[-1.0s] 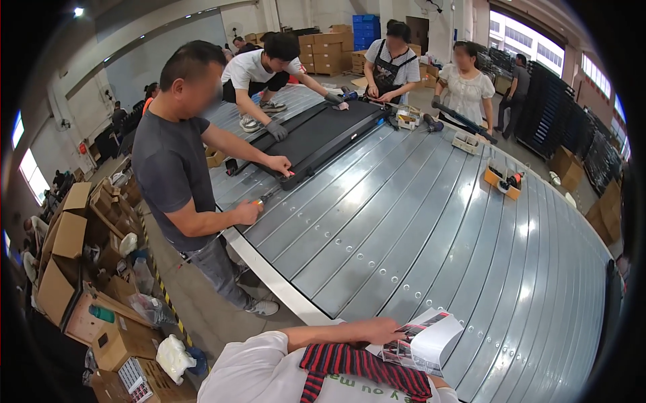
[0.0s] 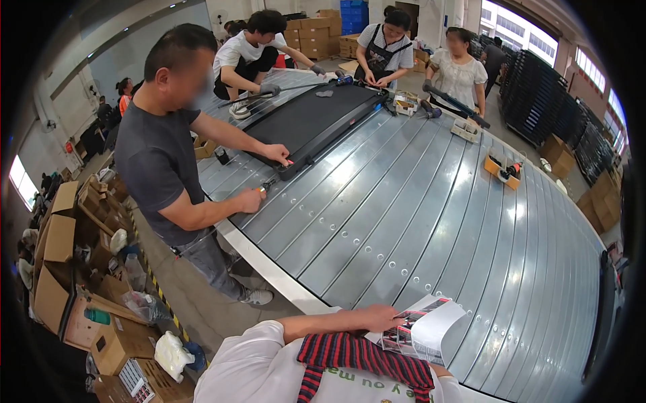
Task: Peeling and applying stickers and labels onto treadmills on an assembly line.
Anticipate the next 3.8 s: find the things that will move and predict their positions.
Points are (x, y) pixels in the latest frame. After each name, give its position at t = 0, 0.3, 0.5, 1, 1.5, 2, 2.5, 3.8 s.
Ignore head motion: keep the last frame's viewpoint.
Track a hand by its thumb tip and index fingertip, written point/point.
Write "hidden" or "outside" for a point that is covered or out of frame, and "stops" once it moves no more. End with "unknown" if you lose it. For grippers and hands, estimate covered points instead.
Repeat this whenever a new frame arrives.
bunch of white sticker sheets with red and black labels: (420, 328) (417, 327) (417, 327) (416, 325) (413, 324) (386, 290) (358, 340) (385, 392)
left hand: (404, 323)/(397, 322) (401, 322)/(392, 321) (401, 321)/(393, 321) (399, 320)/(390, 320) (396, 319)/(389, 318) (357, 287)/(360, 278) (322, 343)/(333, 329) (364, 390)/(369, 384)

